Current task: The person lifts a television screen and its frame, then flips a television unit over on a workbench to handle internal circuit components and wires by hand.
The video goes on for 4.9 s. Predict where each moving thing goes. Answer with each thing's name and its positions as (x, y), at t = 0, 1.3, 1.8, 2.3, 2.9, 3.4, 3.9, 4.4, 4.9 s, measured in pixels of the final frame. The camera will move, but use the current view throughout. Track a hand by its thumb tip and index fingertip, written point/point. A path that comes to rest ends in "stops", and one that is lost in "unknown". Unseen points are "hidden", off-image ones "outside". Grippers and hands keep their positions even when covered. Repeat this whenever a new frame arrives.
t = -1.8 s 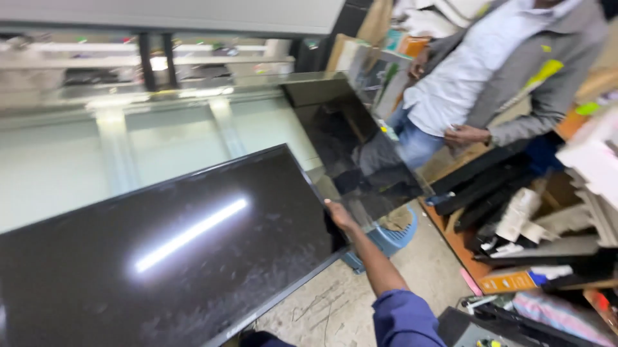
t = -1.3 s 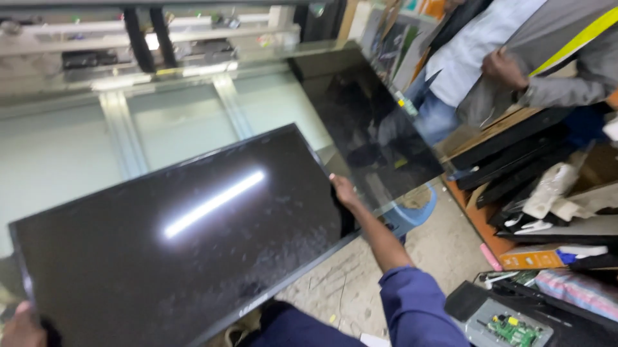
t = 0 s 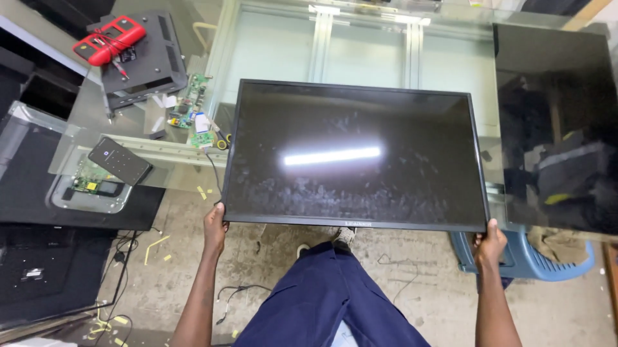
flat-screen television: (355, 154) (392, 112) (408, 72) (406, 22) (400, 18) (392, 57) (368, 115) (367, 116) (364, 124)
narrow green circuit board strip: hidden hidden (408, 68) outside outside outside (414, 71) (413, 73) (409, 72)
left hand: (222, 204)/(231, 205) (195, 121)/(189, 107) (185, 29)/(187, 29) outside outside outside (405, 57)/(396, 63) (402, 63)/(396, 67) (395, 69)/(401, 63)
right hand: (495, 219)/(483, 230) (606, 181)/(592, 156) outside outside outside (574, 56)/(581, 63) (501, 128)/(507, 132) (490, 128)/(503, 134) (483, 130)/(501, 134)

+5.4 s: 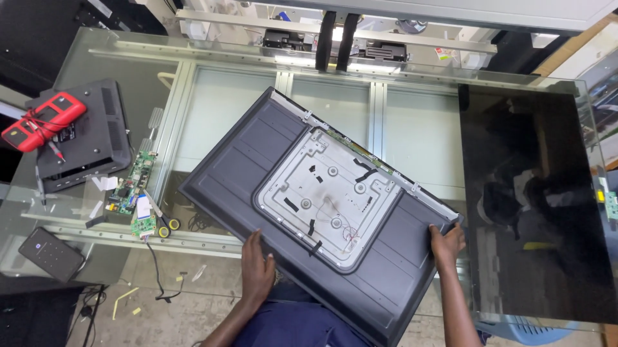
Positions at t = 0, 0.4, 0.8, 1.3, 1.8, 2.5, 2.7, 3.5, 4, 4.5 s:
flat-screen television: (323, 212) (321, 215) (320, 213) (325, 201) (321, 197) (311, 190) (306, 191) (301, 205) (326, 188) (318, 187)
narrow green circuit board strip: (359, 151) (361, 152) (362, 153) (390, 180) (389, 201) (378, 220) (375, 220) (367, 226) (370, 231) (355, 239)
left hand: (269, 255)/(260, 231) (277, 265)/(255, 246) (264, 254)/(256, 236) (250, 200)/(256, 198) (255, 162)/(252, 155) (280, 153)/(277, 135) (283, 227)/(289, 215) (267, 329)/(260, 318) (259, 318)/(250, 309) (229, 299)/(231, 299)
right hand: (433, 226)/(458, 224) (433, 202)/(445, 196) (426, 207)/(439, 209) (423, 254)/(433, 251) (380, 306)/(391, 301) (334, 320)/(336, 310) (323, 322)/(325, 311) (406, 171)/(407, 176) (408, 177)/(412, 181) (407, 195)/(408, 202)

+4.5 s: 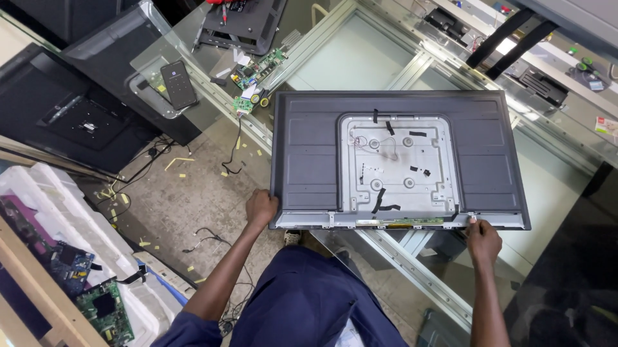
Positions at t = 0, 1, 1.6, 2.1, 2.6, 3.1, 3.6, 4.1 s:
flat-screen television: (398, 161) (389, 146) (390, 147) (395, 155) stops
narrow green circuit board strip: (401, 223) (371, 211) (365, 206) (364, 210) (364, 213) (362, 213) (374, 214) (377, 218)
left hand: (271, 197)/(271, 200) (273, 141)/(272, 139) (306, 176)/(313, 172) (326, 200)/(328, 191) (327, 196)/(324, 192) (328, 197)/(324, 191) (355, 203)/(356, 200) (369, 215)/(369, 214)
right hand: (473, 219)/(469, 227) (441, 241)/(433, 249) (418, 241)/(418, 237) (401, 237)/(402, 234) (400, 237)/(402, 237) (398, 234)/(404, 235) (399, 234)/(404, 234) (404, 240)/(405, 236)

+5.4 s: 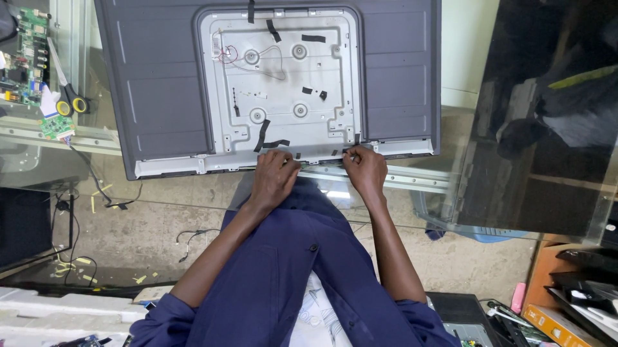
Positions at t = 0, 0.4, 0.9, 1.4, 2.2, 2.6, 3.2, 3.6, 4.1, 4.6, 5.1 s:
left hand: (297, 168)/(297, 167) (297, 160)/(297, 159) (298, 157)/(298, 154) (298, 158)/(297, 155) stops

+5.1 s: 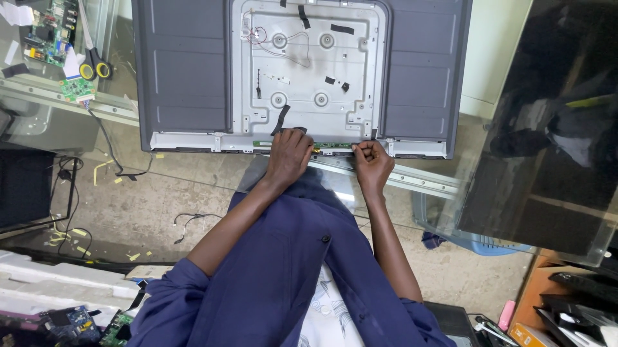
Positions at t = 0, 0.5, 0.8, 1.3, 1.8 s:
narrow green circuit board strip: (314, 145) (310, 147) (309, 150) (304, 151) (280, 151)
left hand: (312, 147)/(311, 144) (293, 150)/(292, 147) (269, 153)/(265, 153) (262, 153)/(258, 155) (257, 155)/(251, 156)
right hand: (355, 148)/(359, 148) (358, 148)/(361, 148) (358, 149)/(360, 150) (347, 158)/(346, 160) (308, 152)/(306, 139)

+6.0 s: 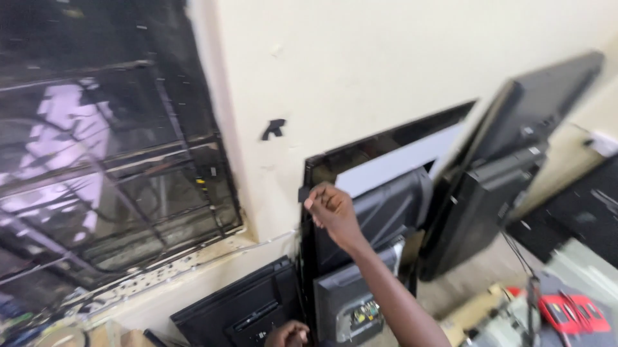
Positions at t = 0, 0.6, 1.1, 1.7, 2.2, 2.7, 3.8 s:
small strip of black tape: (303, 195) outside outside outside outside outside hidden
left hand: (304, 331)/(309, 332) outside outside outside outside outside outside
right hand: (307, 199)/(318, 213) outside outside outside outside outside outside

